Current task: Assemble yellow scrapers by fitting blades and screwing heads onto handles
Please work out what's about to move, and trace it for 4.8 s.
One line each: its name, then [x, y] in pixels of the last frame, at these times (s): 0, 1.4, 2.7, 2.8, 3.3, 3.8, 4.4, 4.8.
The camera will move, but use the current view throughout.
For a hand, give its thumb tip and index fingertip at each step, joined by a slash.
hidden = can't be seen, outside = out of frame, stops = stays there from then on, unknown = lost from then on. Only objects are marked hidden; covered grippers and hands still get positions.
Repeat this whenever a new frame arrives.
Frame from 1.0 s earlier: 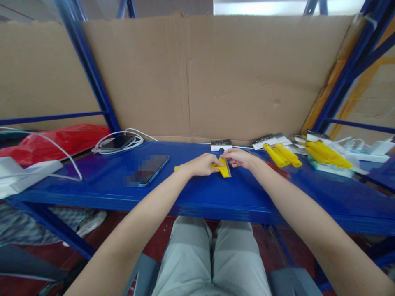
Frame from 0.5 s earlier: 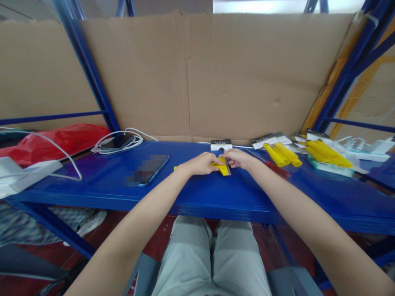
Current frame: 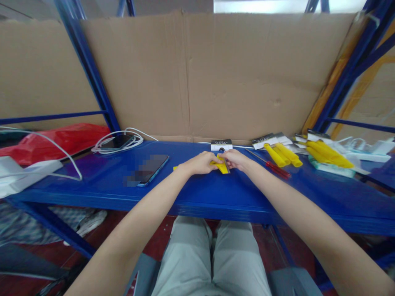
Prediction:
yellow scraper: [209, 166] [205, 165] [194, 158] [194, 162] [198, 166] stops
metal scraper blade: [227, 166] hidden [193, 133] hidden hidden hidden hidden hidden
left hand: [218, 167]/[226, 168] [214, 166]/[218, 160] [198, 141]/[198, 140] [201, 146]/[201, 144] [208, 154]/[208, 153] [211, 156]/[212, 155] [210, 156]/[211, 153] [213, 157]/[214, 155]
right hand: [217, 156]/[221, 158] [217, 160]/[215, 160] [231, 154]/[229, 154] [230, 154]/[229, 153] [227, 151]/[229, 152] [228, 151]/[228, 153] [220, 149]/[221, 151] [216, 156]/[219, 156]

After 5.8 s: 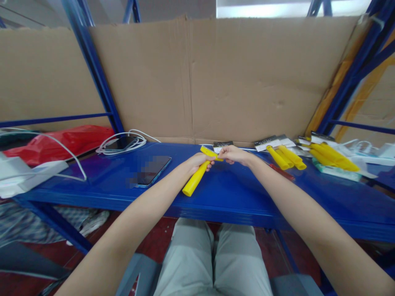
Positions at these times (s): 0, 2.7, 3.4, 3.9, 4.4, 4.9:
red-handled screwdriver: [272, 166] [272, 166] [275, 161] [251, 160] stops
left hand: [215, 159]/[216, 158] [211, 155]/[211, 153] [209, 155]/[209, 154] stops
right hand: [216, 158]/[220, 157] [265, 167]/[271, 164] [271, 158]/[281, 166] [255, 166]/[260, 165] stops

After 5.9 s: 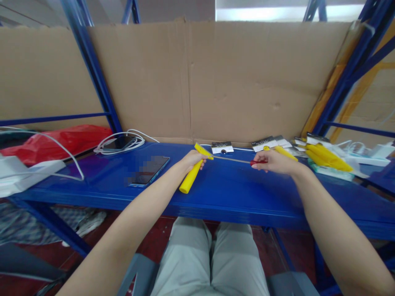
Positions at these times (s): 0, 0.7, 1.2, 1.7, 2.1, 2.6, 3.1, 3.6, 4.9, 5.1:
red-handled screwdriver: [247, 162] [244, 162] [241, 163] [241, 162] stops
left hand: [208, 158]/[209, 156] [206, 158]/[204, 159] [205, 158]/[203, 159] stops
right hand: [250, 167]/[256, 167] [247, 166]/[251, 166] [245, 168]/[250, 168] [244, 169]/[249, 166] [244, 166]/[248, 168] [242, 165]/[246, 168] [242, 167]/[247, 171] [242, 166]/[246, 169] stops

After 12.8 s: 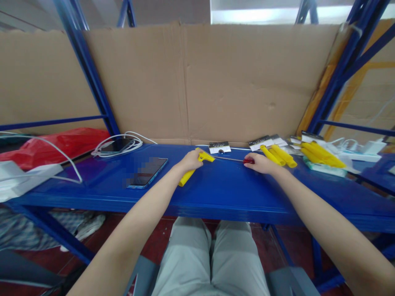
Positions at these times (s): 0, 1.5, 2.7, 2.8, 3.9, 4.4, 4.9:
red-handled screwdriver: [241, 160] hidden [258, 163] stops
left hand: [200, 163]/[204, 153] [201, 163]/[207, 153] [200, 163]/[207, 153] [200, 162]/[207, 153] [203, 164]/[212, 155] stops
right hand: [245, 163]/[243, 161] [224, 154]/[219, 153] [222, 153]/[221, 155] [222, 153]/[220, 154] [216, 156]/[215, 157] [220, 160]/[218, 161] [223, 161]/[216, 159]

